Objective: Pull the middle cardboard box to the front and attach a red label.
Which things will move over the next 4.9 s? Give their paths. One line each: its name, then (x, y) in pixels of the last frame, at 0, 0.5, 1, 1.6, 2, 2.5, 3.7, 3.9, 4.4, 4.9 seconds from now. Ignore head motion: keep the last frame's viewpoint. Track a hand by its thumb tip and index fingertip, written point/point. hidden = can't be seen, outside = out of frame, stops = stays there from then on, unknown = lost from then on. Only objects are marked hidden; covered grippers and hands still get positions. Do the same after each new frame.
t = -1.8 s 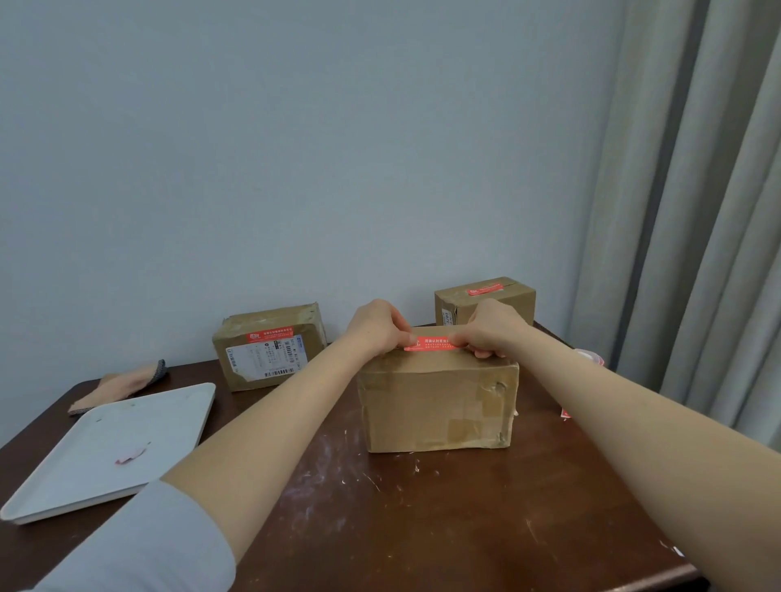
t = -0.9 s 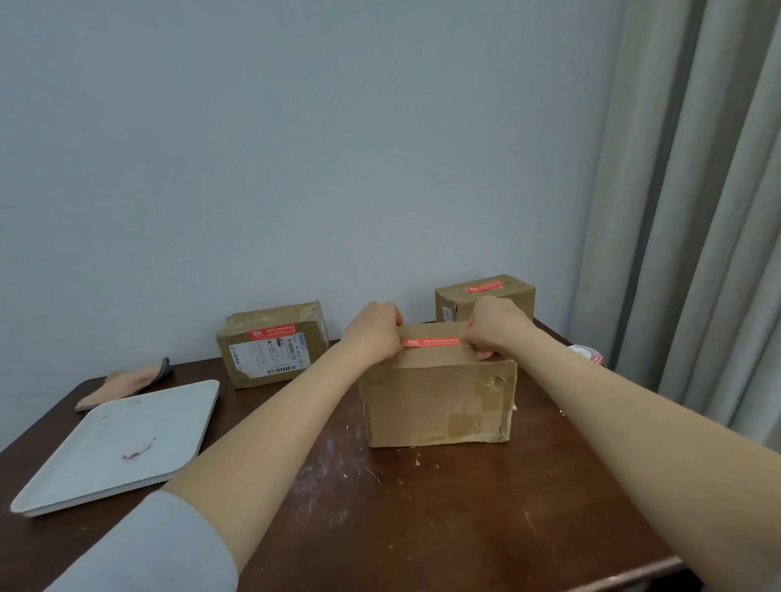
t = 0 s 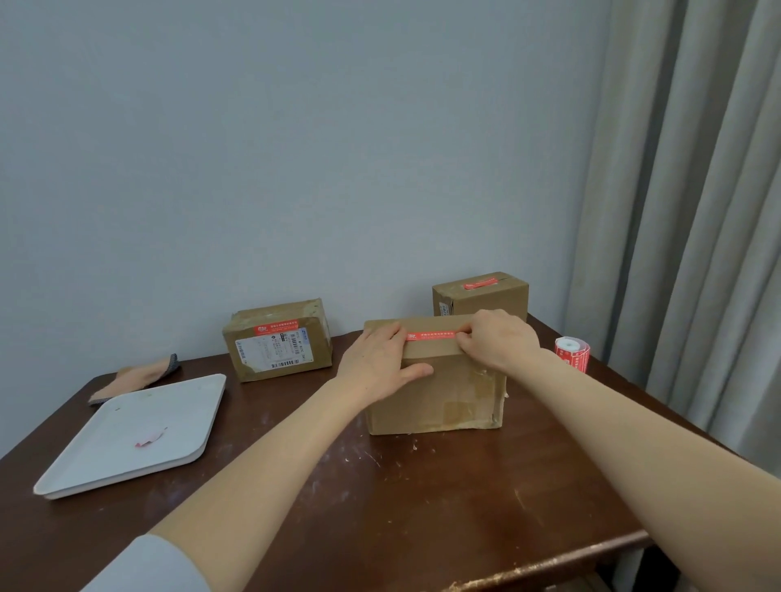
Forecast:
left hand: (432, 362)/(405, 320) (426, 368)/(415, 329) (421, 368)/(396, 332) (432, 375)/(416, 324) (417, 373)/(414, 327) (417, 371)/(412, 327) (427, 377)/(409, 325) (420, 373)/(408, 325) (416, 376)/(409, 330) (414, 374)/(405, 323)
right hand: (466, 331)/(471, 351) (454, 335)/(434, 339) (457, 327)/(447, 331) (454, 330)/(435, 340) (449, 329)/(427, 329) (450, 330)/(430, 331) (463, 332)/(457, 342) (461, 330)/(439, 326) (461, 332)/(439, 335) (466, 333)/(445, 338)

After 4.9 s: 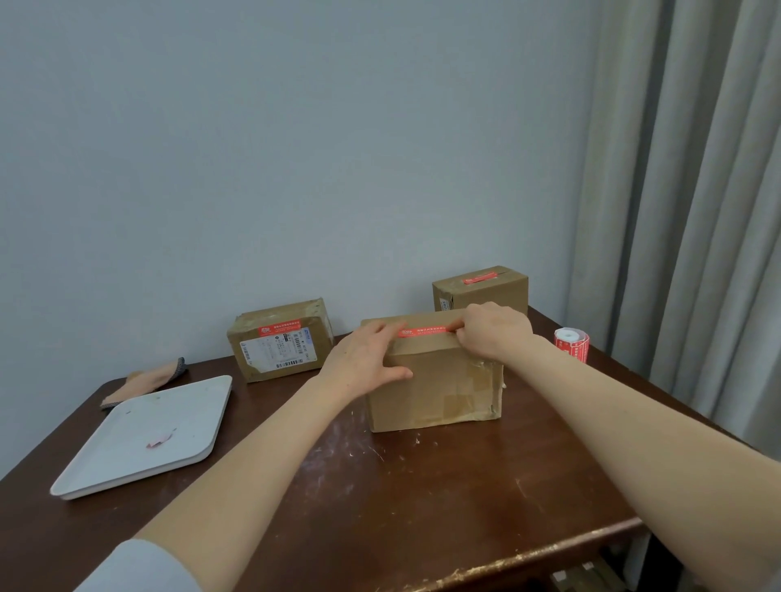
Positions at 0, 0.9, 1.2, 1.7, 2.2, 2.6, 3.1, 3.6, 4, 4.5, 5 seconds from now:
cardboard box marked 4432: (433, 372) (426, 340) (424, 338) (422, 342) (422, 362) stops
left hand: (414, 368)/(404, 319) (373, 302)/(359, 309) (373, 307)/(374, 310) (370, 300)/(374, 312) (358, 298)/(355, 327) (349, 320)/(364, 325) (364, 320)/(365, 309) (364, 318)/(365, 309) (362, 317)/(367, 313) stops
right hand: (464, 326)/(444, 332) (483, 296)/(480, 310) (467, 289)/(471, 299) (476, 291)/(483, 311) (442, 314)/(464, 300) (434, 309)/(435, 310) stops

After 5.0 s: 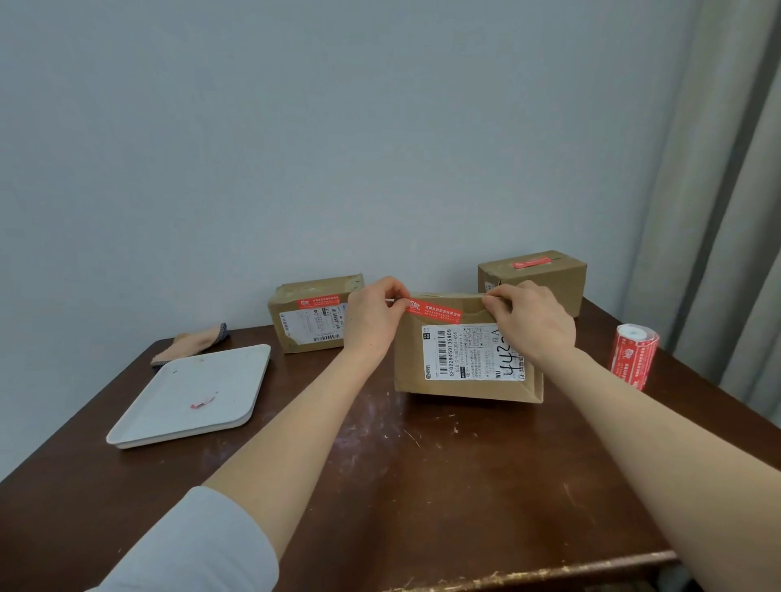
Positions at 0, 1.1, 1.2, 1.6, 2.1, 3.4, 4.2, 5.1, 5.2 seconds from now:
left hand: (409, 296)/(410, 297) (407, 297)/(405, 302) (407, 298)/(406, 303) (407, 300)/(409, 305) (417, 300)/(411, 300) (411, 304)/(410, 309) stops

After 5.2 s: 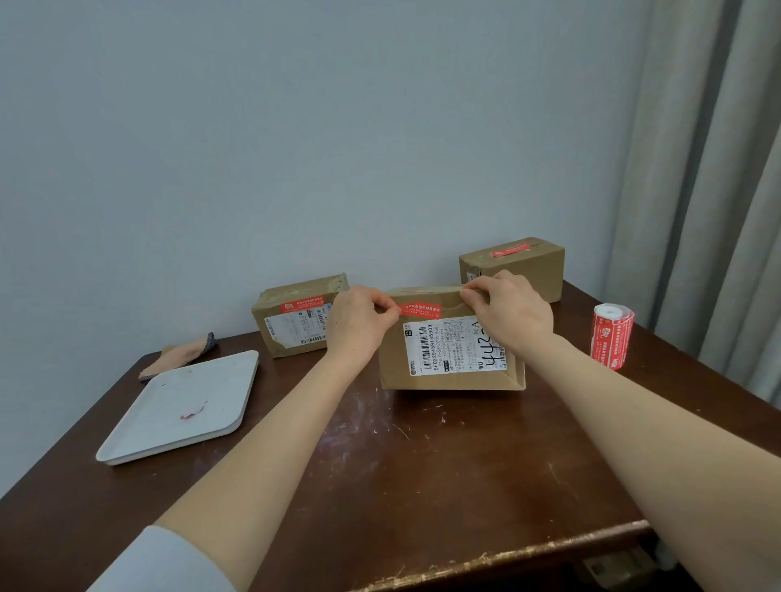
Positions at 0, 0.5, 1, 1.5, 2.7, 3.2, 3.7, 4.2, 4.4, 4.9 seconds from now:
red label: (417, 310) (418, 311) (416, 312) (411, 316) (434, 271) (424, 287) (423, 302) (423, 308) stops
left hand: (395, 301)/(395, 307) (394, 304)/(396, 310) (394, 304)/(394, 309) (387, 305)/(388, 312) (414, 272)/(411, 273) (409, 289)/(399, 282) (410, 296)/(402, 300) (410, 298)/(394, 285) (408, 303)/(397, 289) (385, 301)/(394, 300)
right hand: (465, 283)/(464, 286) (465, 284)/(464, 287) (465, 284)/(464, 287) (465, 285)/(464, 289) (451, 263)/(456, 271) (446, 280)/(451, 287) (443, 296)/(459, 303) (446, 306)/(460, 308) (444, 308)/(460, 310) (466, 296)/(457, 303)

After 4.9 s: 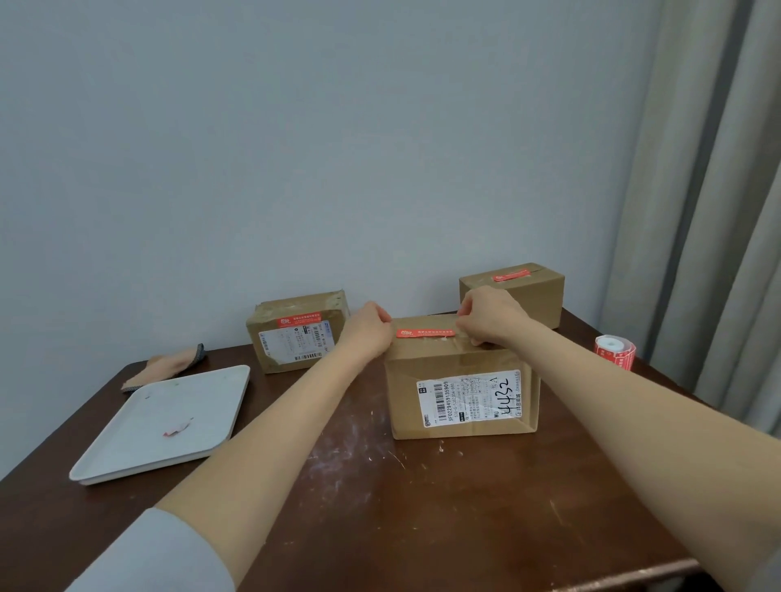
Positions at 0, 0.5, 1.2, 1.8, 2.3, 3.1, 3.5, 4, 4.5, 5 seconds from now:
left hand: (386, 323)/(395, 321) (437, 346)/(414, 322) (439, 366)/(429, 324) (433, 368)/(413, 323) (425, 370)/(400, 321) (444, 377)/(433, 321) (436, 377)/(415, 323) (438, 378)/(429, 319) (429, 376)/(414, 324) (426, 377)/(403, 330)
right hand: (469, 321)/(459, 328) (449, 331)/(430, 334) (439, 333)/(419, 334) (465, 330)/(447, 338) (474, 330)/(453, 332) (446, 327)/(427, 330) (457, 333)/(440, 340) (444, 330)/(425, 329) (461, 331)/(443, 338) (466, 332)/(445, 340)

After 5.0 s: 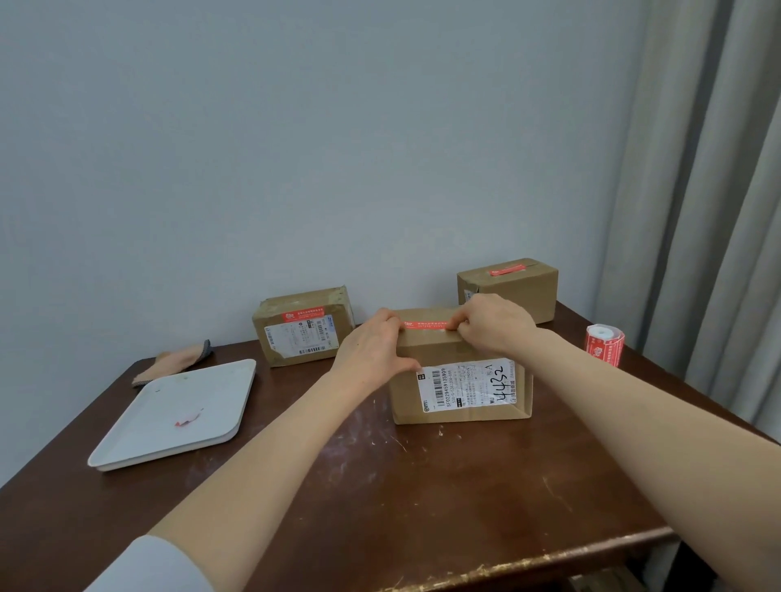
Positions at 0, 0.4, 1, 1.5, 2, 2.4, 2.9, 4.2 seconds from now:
cardboard box marked 4432: (460, 366) (460, 366) (460, 366) (460, 366) (460, 366) (460, 366) (460, 366) (442, 289)
left hand: (425, 364)/(403, 321) (434, 359)/(428, 315) (425, 361)/(403, 317) (440, 362)/(426, 315) (426, 359)/(402, 314) (423, 354)/(408, 312) (422, 355)/(414, 313) (380, 245)/(375, 244)
right hand: (463, 321)/(443, 329) (442, 322)/(425, 323) (459, 321)/(442, 330) (435, 322)/(421, 327) (455, 319)/(458, 339) (446, 320)/(449, 332) (438, 323)/(435, 325) (493, 238)/(500, 248)

